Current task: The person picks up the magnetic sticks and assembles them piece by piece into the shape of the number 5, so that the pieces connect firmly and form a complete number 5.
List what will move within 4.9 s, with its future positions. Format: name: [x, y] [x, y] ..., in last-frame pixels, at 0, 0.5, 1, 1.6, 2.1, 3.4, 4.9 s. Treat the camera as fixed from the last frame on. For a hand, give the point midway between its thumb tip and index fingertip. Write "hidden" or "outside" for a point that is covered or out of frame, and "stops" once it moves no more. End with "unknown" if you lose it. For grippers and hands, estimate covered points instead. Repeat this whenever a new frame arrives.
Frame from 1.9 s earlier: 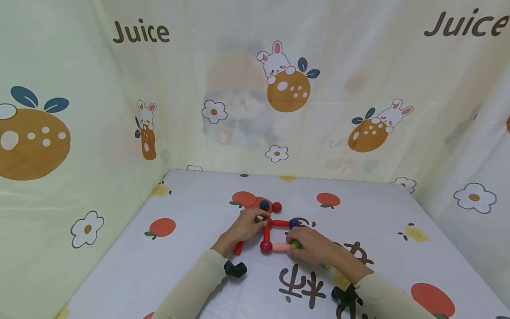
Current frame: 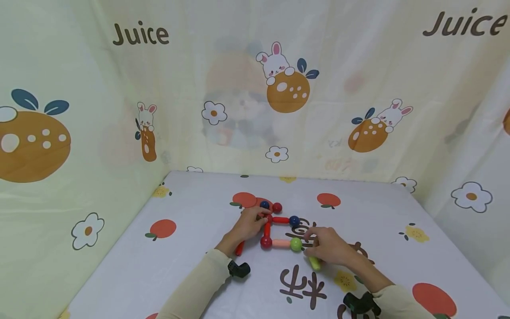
light green magnetic stick: [314, 261] [303, 261] stops
dark blue magnetic ball: [265, 205] [265, 205] [265, 205] [265, 205] [264, 203] [261, 204] [279, 246]
left hand: [277, 214] [277, 214] [278, 214] [277, 213] [276, 204] [272, 203] [290, 243]
right hand: [310, 243] [301, 241] stops

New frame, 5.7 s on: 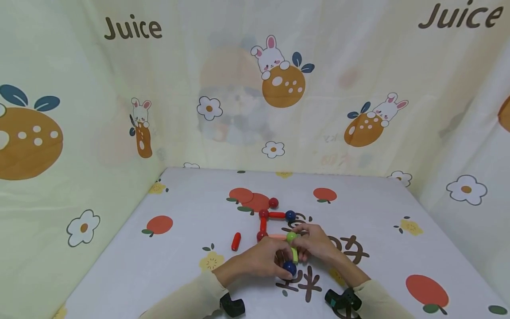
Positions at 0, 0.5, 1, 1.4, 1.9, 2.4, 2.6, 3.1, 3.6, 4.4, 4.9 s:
red magnetic stick: [236, 242] [236, 242] [236, 242] [236, 242] [236, 241] [236, 241] [236, 242] [240, 241] [256, 252] [278, 266] [280, 267]
left hand: [299, 265] [301, 263] [297, 251] [281, 239] [261, 231] [252, 236] [250, 237] [250, 241] [266, 253] [287, 264] [290, 264]

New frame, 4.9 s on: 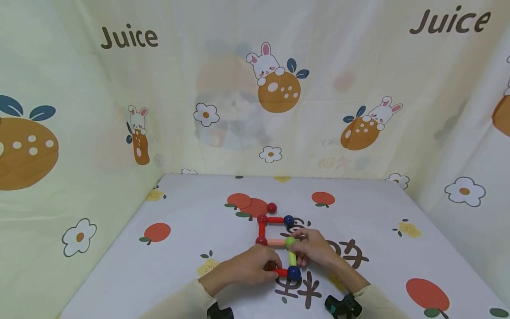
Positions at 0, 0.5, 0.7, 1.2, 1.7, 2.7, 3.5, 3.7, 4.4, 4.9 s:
red magnetic ball: [272, 208] [272, 208] [272, 208] [272, 208] [272, 208] [272, 207] [270, 205] [266, 205] [257, 214] [257, 233]
left hand: [289, 270] [289, 267] [288, 262] [281, 231] [278, 216] [283, 205] [280, 204] [276, 204] [269, 211] [268, 232]

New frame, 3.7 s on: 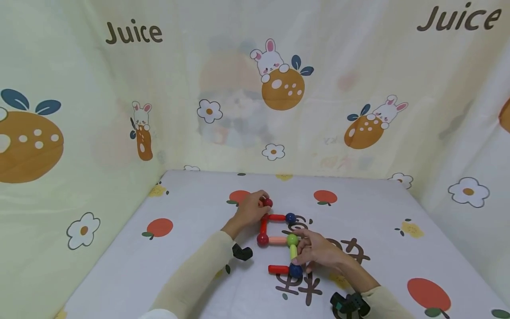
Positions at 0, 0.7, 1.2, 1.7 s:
red magnetic ball: [268, 203] [259, 211] [259, 231] [259, 252]
left hand: [278, 201] [271, 209] [269, 229] [270, 249]

